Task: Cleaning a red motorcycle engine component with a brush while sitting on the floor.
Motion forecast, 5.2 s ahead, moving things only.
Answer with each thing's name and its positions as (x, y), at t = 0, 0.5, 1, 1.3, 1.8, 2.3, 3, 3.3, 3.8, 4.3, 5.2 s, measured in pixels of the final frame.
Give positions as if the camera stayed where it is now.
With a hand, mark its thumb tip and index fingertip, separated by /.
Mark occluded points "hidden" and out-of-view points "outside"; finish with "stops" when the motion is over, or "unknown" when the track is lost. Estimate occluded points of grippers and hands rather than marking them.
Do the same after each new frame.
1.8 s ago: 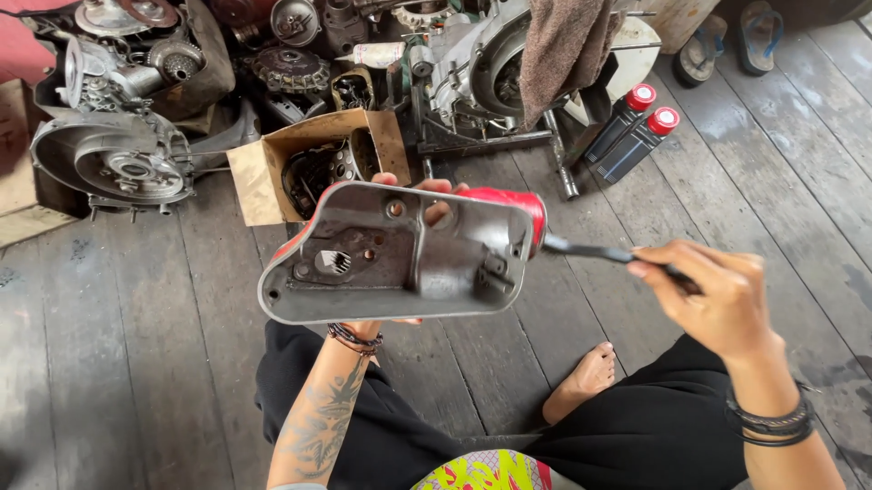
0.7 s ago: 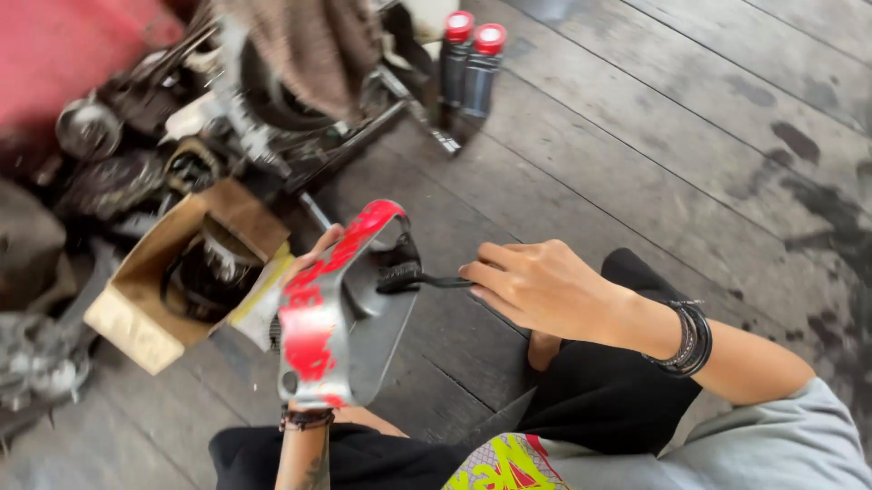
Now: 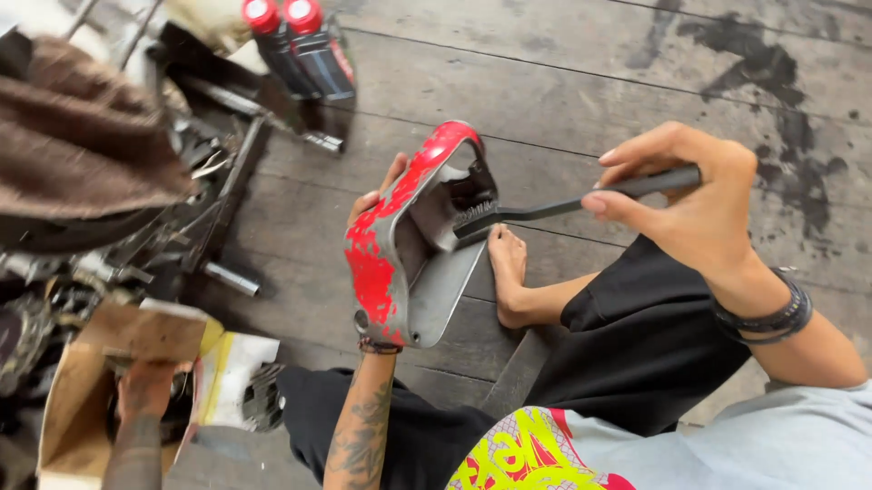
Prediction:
red metal engine housing: (420, 238) (443, 230) (509, 224) (493, 234) (490, 282) (427, 285) (267, 358) (238, 403) (258, 408) (297, 381) (234, 406)
black long-handled brush: (575, 204) (598, 212) (631, 255) (653, 270) (653, 279) (594, 272) (437, 324) (365, 354) (360, 322) (372, 309) (361, 338)
left hand: (373, 247)/(367, 213) (417, 229)/(407, 190) (471, 196)/(486, 159) (472, 194)/(504, 163) (470, 230)/(505, 195) (395, 242)/(426, 196) (285, 341)/(230, 302) (251, 383)/(205, 351) (279, 408)/(212, 359) (332, 384)/(236, 349) (298, 427)/(212, 361)
right hand: (588, 210)/(611, 172) (606, 203)/(628, 205) (642, 258)/(665, 261) (662, 271)/(684, 280) (669, 271)/(703, 283) (606, 273)/(637, 281) (464, 336)/(485, 333) (394, 364)/(383, 355) (380, 335)/(361, 324) (393, 302)/(385, 297) (391, 331)/(383, 332)

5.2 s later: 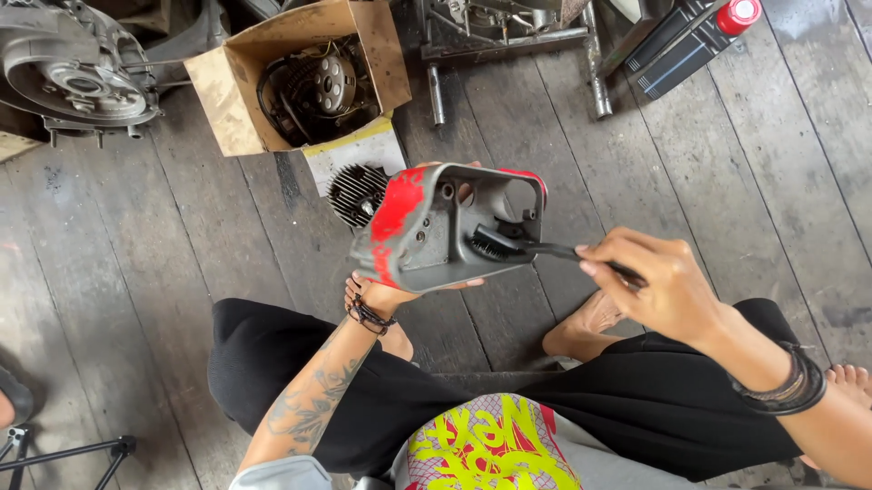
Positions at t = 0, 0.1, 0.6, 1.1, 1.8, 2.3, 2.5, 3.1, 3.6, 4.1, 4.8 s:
red metal engine housing: (450, 227) (453, 226) (464, 261) (470, 263) (477, 257) (474, 239) (473, 228) (475, 223) (484, 243) (456, 214) (466, 219)
black long-handled brush: (559, 252) (552, 255) (555, 273) (528, 279) (522, 283) (541, 236) (545, 233) (552, 225) (540, 235) (536, 244) (531, 258)
left hand: (479, 279)/(466, 182) (471, 285)/(469, 186) (475, 248)/(474, 201) (465, 252)/(477, 203) (455, 243)/(480, 198) (471, 304)/(470, 190) (473, 291)/(466, 209) (478, 289)/(474, 226) (498, 306)/(486, 280) (456, 255)/(458, 230) (454, 213)/(454, 208)
right hand: (589, 263)/(587, 259) (585, 266)/(581, 263) (587, 281)/(589, 284) (567, 300)/(563, 286) (563, 294)/(564, 291) (597, 251)/(597, 253) (597, 242)/(595, 247) (589, 240)/(593, 242) (566, 244)/(562, 242) (569, 253)/(571, 256) (557, 261)/(560, 259)

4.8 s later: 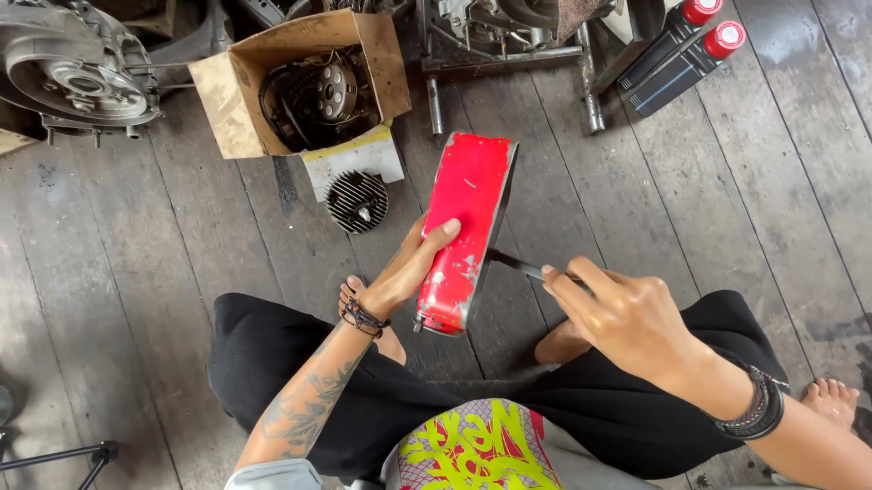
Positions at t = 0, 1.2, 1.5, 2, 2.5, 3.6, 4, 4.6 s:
red metal engine housing: (467, 231) (482, 253) (478, 236) (490, 234) (481, 240) (478, 238) (476, 232) (482, 236)
black long-handled brush: (531, 271) (604, 193) (565, 185) (597, 174) (594, 189) (607, 184) (621, 178) (601, 191)
left hand: (457, 225)/(454, 220) (459, 196)/(491, 237) (451, 177)/(493, 217) (470, 185)/(492, 201) (457, 171)/(488, 198) (451, 187)/(487, 195) (453, 185)/(482, 194) (457, 189)/(493, 195)
right hand: (557, 274)/(560, 272) (625, 196)/(638, 193) (597, 190)/(592, 187) (600, 177)/(610, 165) (601, 178)/(593, 186) (609, 181)/(603, 186) (637, 180)/(633, 182) (616, 186)/(609, 191)

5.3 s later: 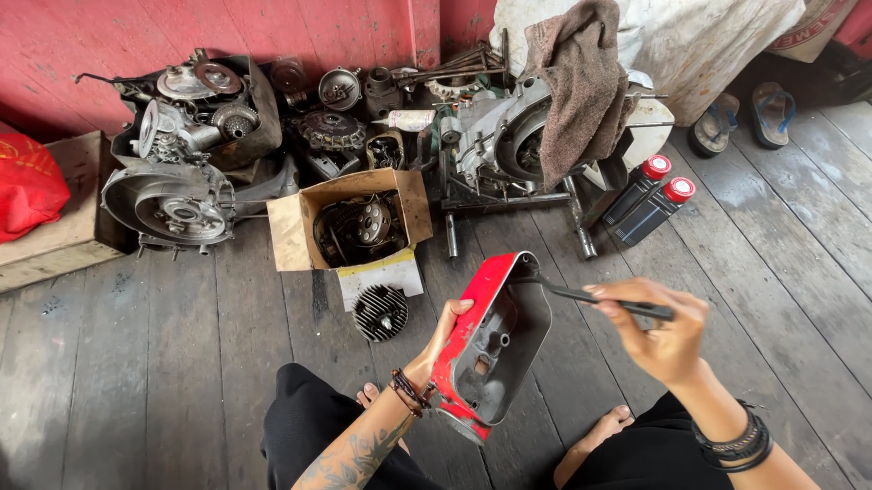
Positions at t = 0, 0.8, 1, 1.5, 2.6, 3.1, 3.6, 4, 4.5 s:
red metal engine housing: (490, 344) (481, 334) (469, 314) (470, 318) (453, 309) (459, 314) (461, 315) (463, 319) (467, 323)
black long-handled brush: (589, 297) (569, 304) (565, 312) (523, 320) (527, 327) (532, 320) (532, 322) (534, 375) (539, 374)
left hand: (469, 305)/(502, 313) (477, 296)/(483, 300) (450, 291)/(464, 311) (459, 314)/(454, 272) (439, 306)/(452, 289) (449, 310)/(454, 278) (447, 311)/(452, 282) (451, 313)/(449, 279) (455, 316)/(454, 280)
right hand: (603, 295)/(597, 299) (573, 308)/(574, 307) (573, 317)/(572, 315) (542, 337)/(539, 336) (554, 338)/(562, 347) (560, 331)/(565, 339) (556, 341)/(561, 352) (533, 374)/(543, 395) (535, 369)/(541, 396)

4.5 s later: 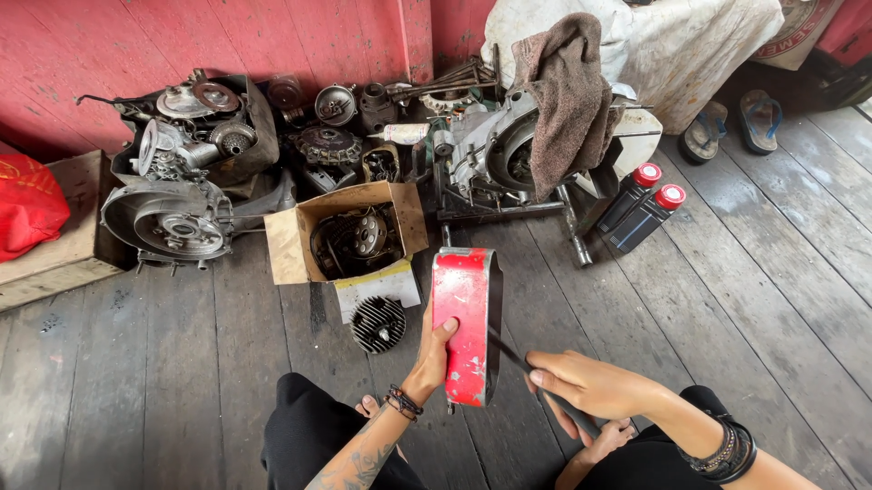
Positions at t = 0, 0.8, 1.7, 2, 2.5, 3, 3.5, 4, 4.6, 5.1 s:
red metal engine housing: (466, 327) (466, 324) (461, 320) (459, 310) (459, 312) (453, 308) (461, 315) (470, 322) stops
black long-handled brush: (538, 376) (529, 366) (528, 357) (525, 342) (521, 332) (518, 337) (519, 332) (528, 326) (516, 337) (515, 342)
left hand: (454, 320)/(453, 285) (452, 321)/(453, 286) (422, 295)/(451, 296) (416, 290)/(445, 287) (413, 291)/(446, 290) (405, 289)/(442, 281) (416, 295)/(446, 291) (424, 297)/(459, 294) stops
right hand: (534, 371)/(540, 397) (527, 362)/(527, 381) (532, 355)/(532, 380) (536, 342)/(531, 369) (532, 335)/(528, 361) (534, 342)/(529, 370) (530, 336)/(525, 363) (543, 326)/(535, 355) (531, 339)/(528, 370) (528, 347)/(528, 375)

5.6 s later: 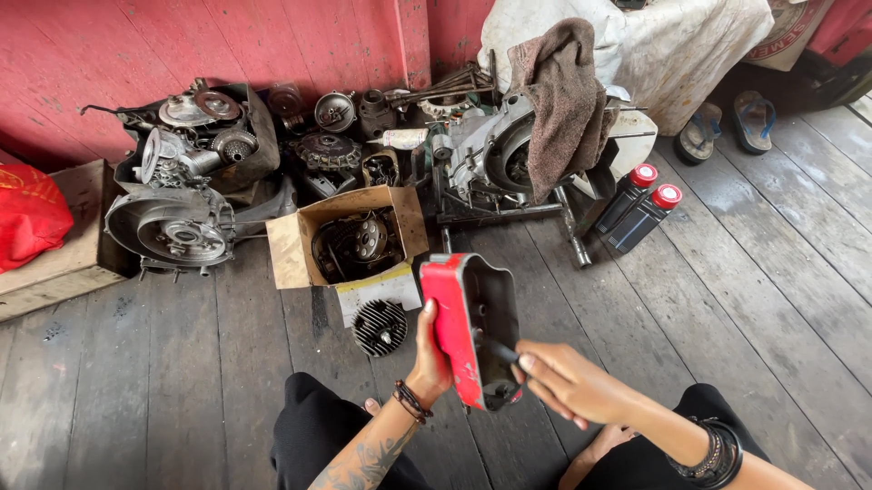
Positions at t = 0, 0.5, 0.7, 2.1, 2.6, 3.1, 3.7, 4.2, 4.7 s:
black long-handled brush: (512, 357) (512, 354) (513, 344) (517, 360) (517, 339) (515, 337) (517, 336) (519, 338) (517, 352)
right hand: (525, 355)/(525, 385) (526, 355)/(527, 386) (532, 351)/(531, 379) (532, 362)/(534, 373) (538, 348)/(539, 364) (535, 346)/(535, 361) (539, 343)/(539, 362) (538, 346)/(538, 363) (538, 355)/(542, 374)

